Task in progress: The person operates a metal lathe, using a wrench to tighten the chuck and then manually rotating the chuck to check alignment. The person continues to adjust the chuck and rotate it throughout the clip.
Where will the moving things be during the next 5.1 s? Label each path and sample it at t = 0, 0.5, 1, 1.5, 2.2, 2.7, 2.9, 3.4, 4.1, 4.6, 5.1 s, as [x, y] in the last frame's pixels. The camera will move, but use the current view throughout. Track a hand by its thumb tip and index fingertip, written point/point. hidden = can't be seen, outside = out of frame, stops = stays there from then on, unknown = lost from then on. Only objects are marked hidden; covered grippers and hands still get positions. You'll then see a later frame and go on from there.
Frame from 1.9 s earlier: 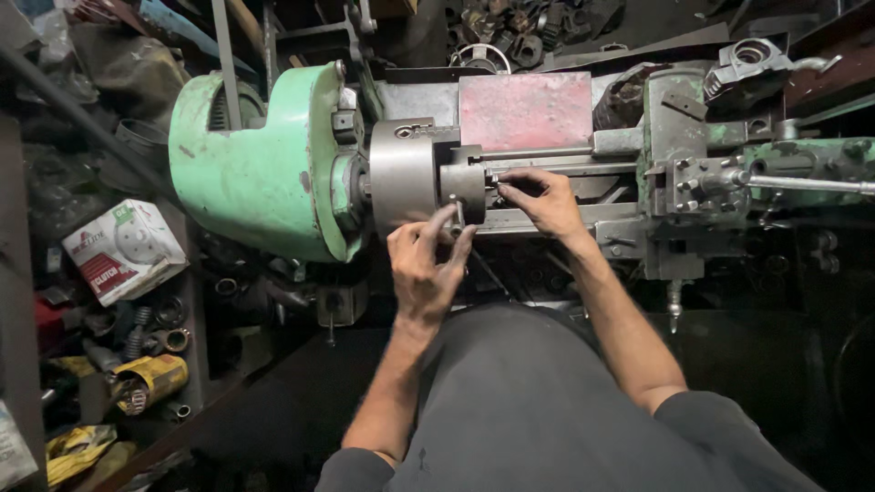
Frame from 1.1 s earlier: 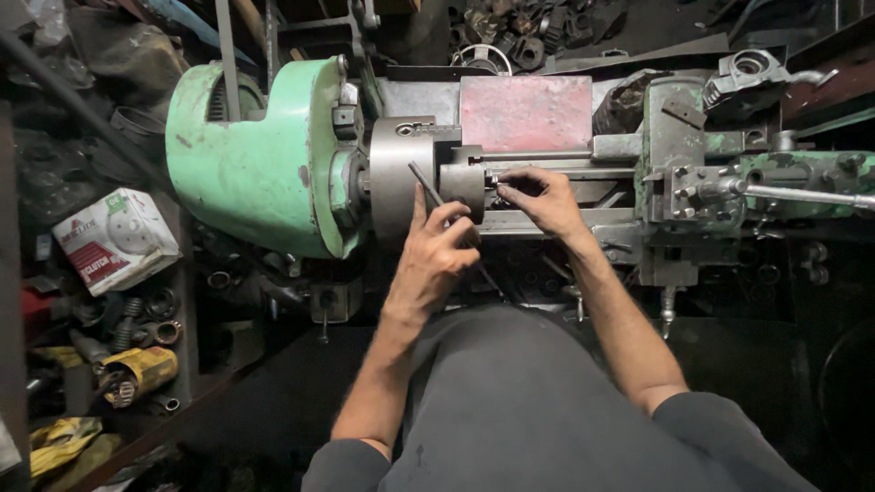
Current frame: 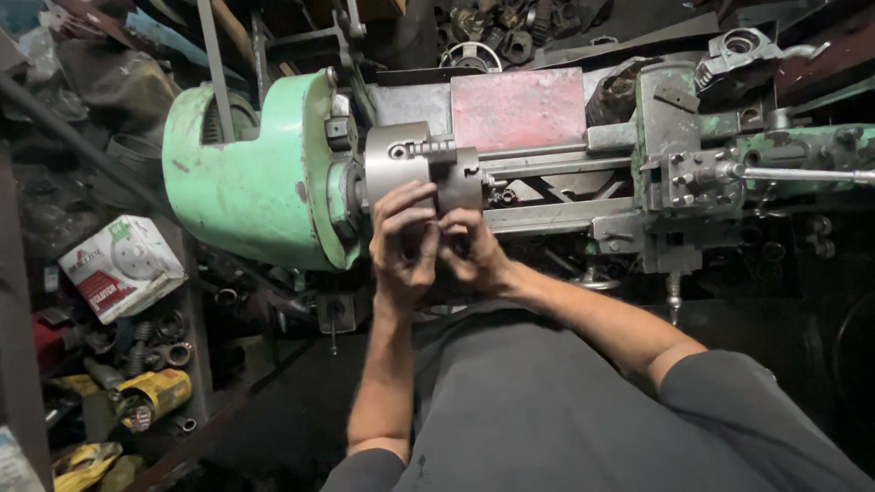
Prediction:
metal T-handle chuck wrench: [440, 230] [437, 236] [442, 234] [451, 262] [518, 171] [520, 184] [522, 170] [602, 151] [602, 160] [608, 167] [568, 173]
left hand: [435, 221]/[426, 211] [434, 236]/[431, 210] [473, 207]/[467, 175] [369, 198]/[422, 193] [428, 190]/[440, 198] [439, 182]/[447, 191] [439, 187]/[444, 196] [361, 291]/[341, 286] [363, 303]/[336, 292] [375, 263]/[372, 256] [383, 268]/[377, 254]
right hand: [441, 243]/[448, 218] [434, 255]/[441, 244] [442, 262]/[451, 245] [457, 282]/[458, 261] [520, 183]/[521, 165] [515, 194]/[516, 176] [521, 183]/[524, 160] [599, 156]/[596, 148] [595, 164]/[599, 159] [598, 169]/[606, 165] [556, 181]/[562, 172]

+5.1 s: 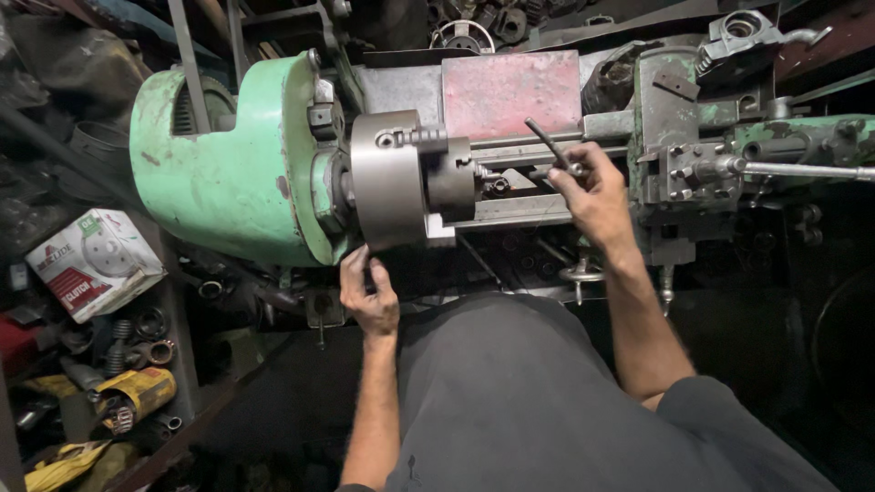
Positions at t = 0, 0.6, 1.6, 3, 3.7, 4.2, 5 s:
metal T-handle chuck wrench: [566, 165] [528, 166] [564, 162] [573, 172] [576, 161] [541, 162] [522, 184]
left hand: [375, 262]/[368, 247] [381, 267]/[372, 258] [347, 300]/[304, 286] [381, 123]/[385, 104] [374, 124]/[356, 102] [387, 204]/[361, 182] [383, 221]/[362, 210]
right hand: [553, 173]/[560, 164] [517, 179]/[520, 161] [549, 162]/[562, 156] [561, 176]/[568, 166] [564, 169]/[551, 166] [532, 172]/[526, 167] [513, 193]/[509, 177]

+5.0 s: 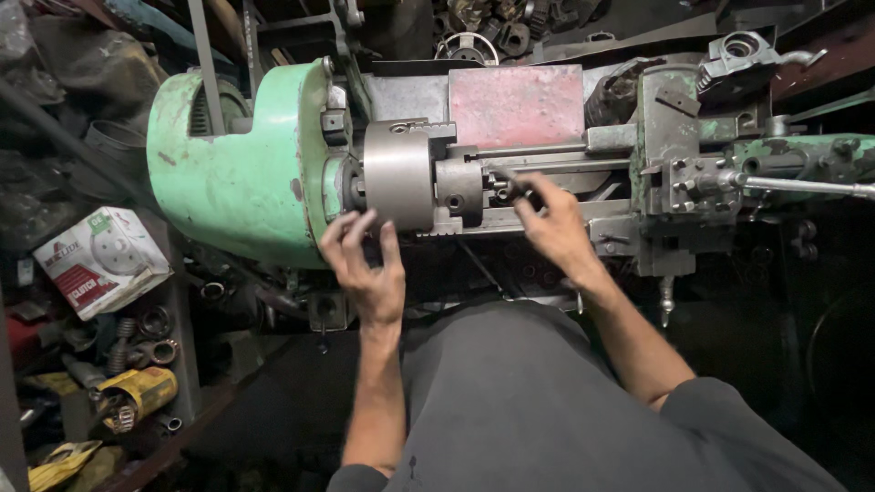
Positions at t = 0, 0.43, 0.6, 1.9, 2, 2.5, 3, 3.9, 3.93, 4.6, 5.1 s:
metal T-handle chuck wrench: [528, 193] [570, 179] [577, 175] [559, 179] [552, 177] [534, 173] [550, 167] [557, 176] [557, 176] [565, 178] [531, 192]
left hand: [391, 227]/[371, 215] [355, 317]/[319, 303] [355, 315]/[306, 307] [375, 255]/[372, 247] [378, 258]/[369, 248] [361, 288]/[360, 281] [356, 317]/[310, 304] [388, 273]/[385, 270] [387, 270]/[383, 268] [380, 151]/[369, 123] [373, 167]/[370, 135]
right hand: [519, 202]/[514, 186] [554, 180]/[557, 172] [563, 172]/[569, 165] [545, 182]/[545, 173] [540, 184]/[541, 173] [524, 181]/[523, 170] [541, 179]/[541, 167] [546, 186]/[548, 172] [547, 186]/[549, 172] [554, 185]/[554, 171] [528, 204]/[528, 189]

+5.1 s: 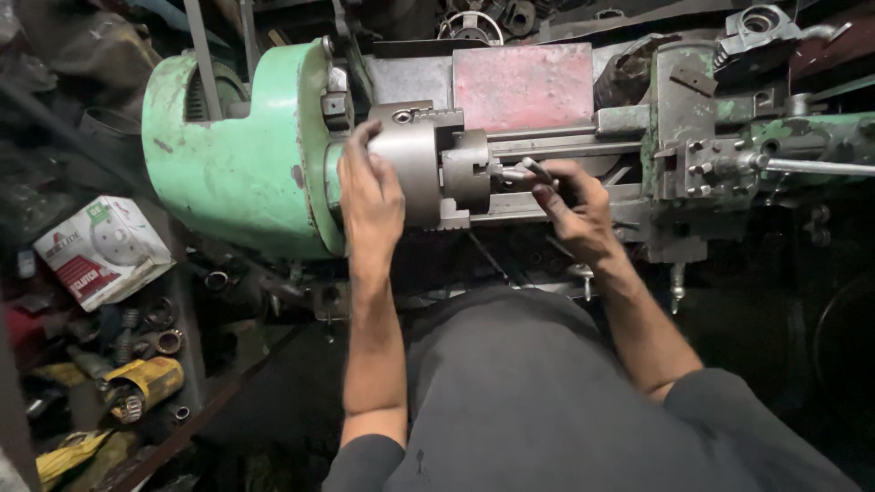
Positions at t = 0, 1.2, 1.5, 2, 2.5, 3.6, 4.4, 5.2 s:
metal T-handle chuck wrench: [539, 176] [481, 172] [480, 235] [494, 240] [462, 246] [494, 283] [501, 297] [547, 225]
left hand: [378, 151]/[374, 118] [436, 216]/[428, 191] [441, 246]/[458, 233] [445, 256]/[459, 246] [404, 271]/[404, 270] [391, 275]/[389, 268] [372, 231]/[359, 234] [383, 227]/[368, 214]
right hand: [535, 189]/[536, 173] [526, 162]/[504, 150] [526, 247]/[497, 218] [518, 200]/[541, 148] [469, 285]/[453, 255] [488, 296]/[477, 278] [497, 308]/[490, 294] [532, 231]/[530, 215]

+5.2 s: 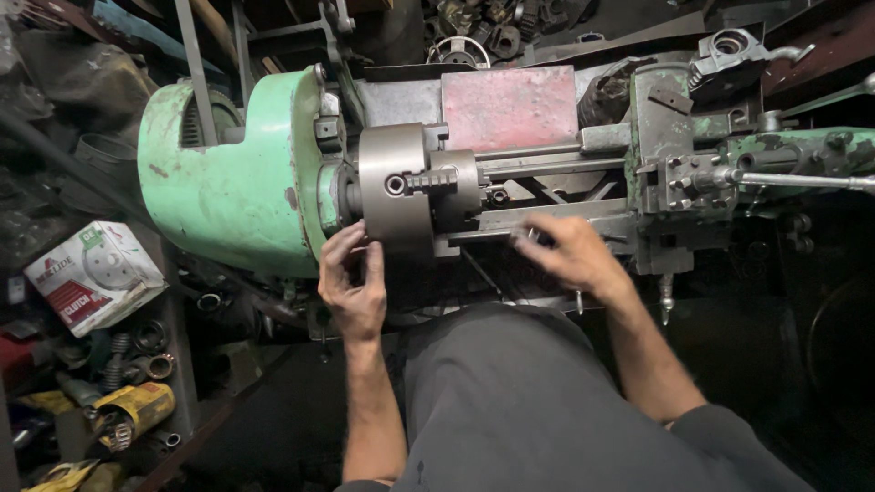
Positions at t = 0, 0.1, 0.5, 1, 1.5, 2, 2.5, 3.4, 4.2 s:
metal T-handle chuck wrench: [536, 238] [549, 206] [536, 170] [532, 165] [535, 171] [547, 182] [557, 190] [555, 198] [539, 191]
left hand: [374, 243]/[359, 231] [389, 250]/[366, 228] [395, 274]/[380, 250] [361, 302]/[350, 289] [356, 314]/[313, 309] [350, 310]/[308, 308] [388, 227]/[388, 209] [371, 205]/[374, 189] [379, 249]/[368, 256]
right hand: [521, 244]/[519, 228] [533, 211]/[536, 197] [528, 181]/[533, 162] [522, 176]/[526, 153] [523, 183]/[527, 166] [536, 192]/[543, 173] [547, 200]/[550, 188] [547, 206]/[549, 193] [530, 202]/[533, 186]

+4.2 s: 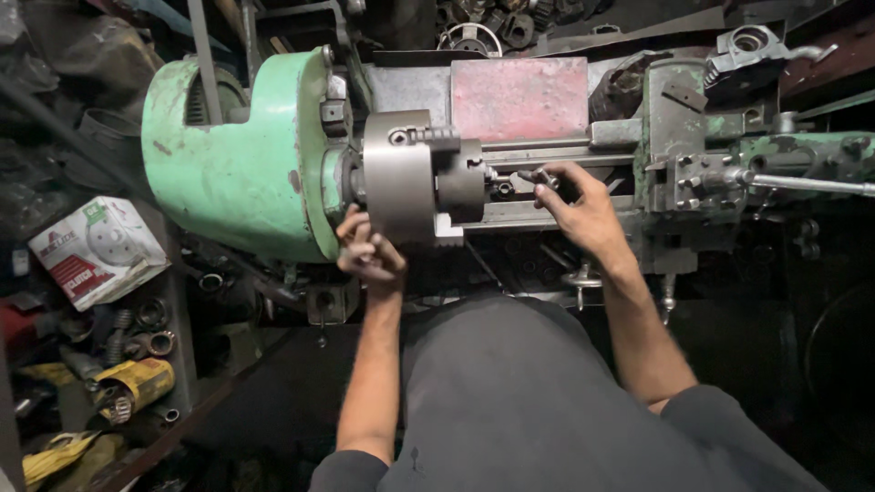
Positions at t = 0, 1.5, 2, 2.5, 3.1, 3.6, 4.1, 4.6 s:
metal T-handle chuck wrench: [547, 179] [548, 168] [540, 169] [548, 153] [534, 174] [564, 240] [531, 271] [523, 273]
left hand: [382, 231]/[370, 238] [389, 231]/[380, 223] [385, 233]/[374, 243] [337, 302]/[312, 287] [357, 301]/[304, 285] [340, 282]/[319, 276] [352, 234]/[344, 230] [374, 178]/[361, 160]
right hand: [537, 189]/[540, 174] [542, 180]/[545, 162] [533, 182]/[537, 162] [534, 161]/[539, 138] [527, 187]/[533, 163] [581, 222]/[575, 228] [545, 262]/[543, 266] [533, 263]/[531, 267]

